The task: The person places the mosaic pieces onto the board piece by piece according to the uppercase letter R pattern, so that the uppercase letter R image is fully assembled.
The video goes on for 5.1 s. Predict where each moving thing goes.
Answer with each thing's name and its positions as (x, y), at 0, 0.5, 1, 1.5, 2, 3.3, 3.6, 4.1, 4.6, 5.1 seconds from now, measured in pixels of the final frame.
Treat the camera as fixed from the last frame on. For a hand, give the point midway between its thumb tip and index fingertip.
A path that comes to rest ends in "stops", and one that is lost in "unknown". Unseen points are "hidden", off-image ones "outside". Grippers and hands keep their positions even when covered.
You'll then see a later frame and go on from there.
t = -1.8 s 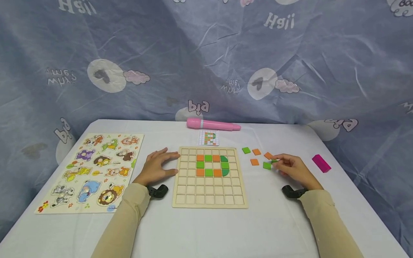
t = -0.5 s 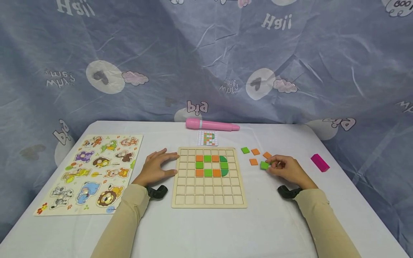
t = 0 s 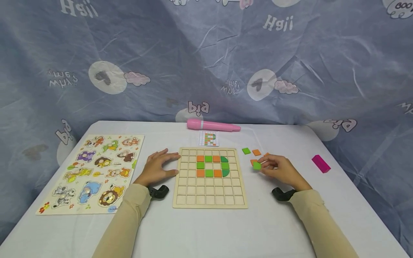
green square tile: (257, 166) (243, 169) (227, 172) (214, 177) (204, 180) (200, 181) stops
right hand: (265, 167) (251, 169) (235, 174) (221, 178) (211, 181) (209, 181) (221, 171) (248, 158) (263, 155) (264, 159)

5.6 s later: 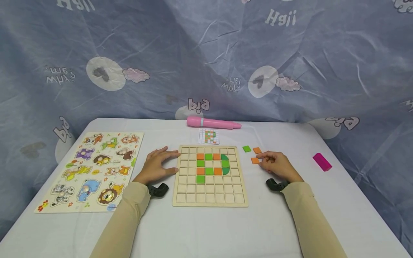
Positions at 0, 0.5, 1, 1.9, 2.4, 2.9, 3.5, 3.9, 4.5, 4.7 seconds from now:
orange square tile: (255, 161) (252, 161) (237, 162) (214, 178) (209, 180) stops
right hand: (263, 161) (261, 161) (246, 163) (221, 179) (219, 180) (218, 180) (220, 176) (236, 160) (271, 147) (280, 147)

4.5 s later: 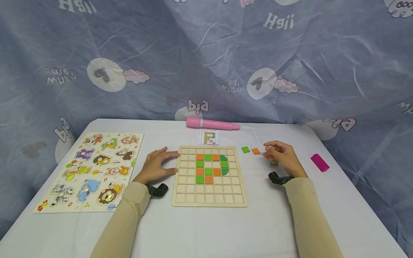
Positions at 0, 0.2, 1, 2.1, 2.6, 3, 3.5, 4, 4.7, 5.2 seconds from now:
orange square tile: (267, 156) (267, 156) (267, 156) (266, 149) (251, 151) (236, 159) (224, 167) (210, 178) (201, 188) (200, 189)
right hand: (270, 148) (278, 148) (278, 154) (273, 152) (259, 152) (245, 159) (232, 167) (220, 177) (210, 188) (209, 190)

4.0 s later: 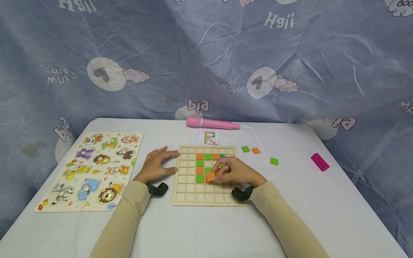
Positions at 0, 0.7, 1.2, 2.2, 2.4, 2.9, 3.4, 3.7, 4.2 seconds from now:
orange square tile: (210, 177) (201, 187) stops
right hand: (220, 177) (210, 188) (209, 190) (234, 171) (247, 167) (275, 159) (286, 158) (285, 160) (283, 164)

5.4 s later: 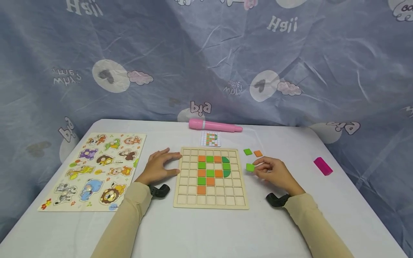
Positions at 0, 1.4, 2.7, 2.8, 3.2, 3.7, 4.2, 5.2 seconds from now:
green square tile: (250, 168) (216, 186) (202, 199) stops
right hand: (259, 169) (225, 188) (211, 201) (211, 201) (211, 200) (224, 179) (252, 153) (268, 152)

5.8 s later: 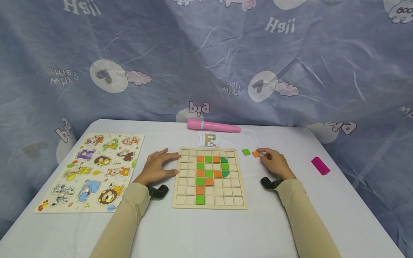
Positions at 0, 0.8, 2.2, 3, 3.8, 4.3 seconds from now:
orange square tile: (256, 154) (255, 158) (238, 189) (231, 200) stops
right hand: (264, 154) (264, 159) (247, 190) (240, 201) (238, 201) (244, 179)

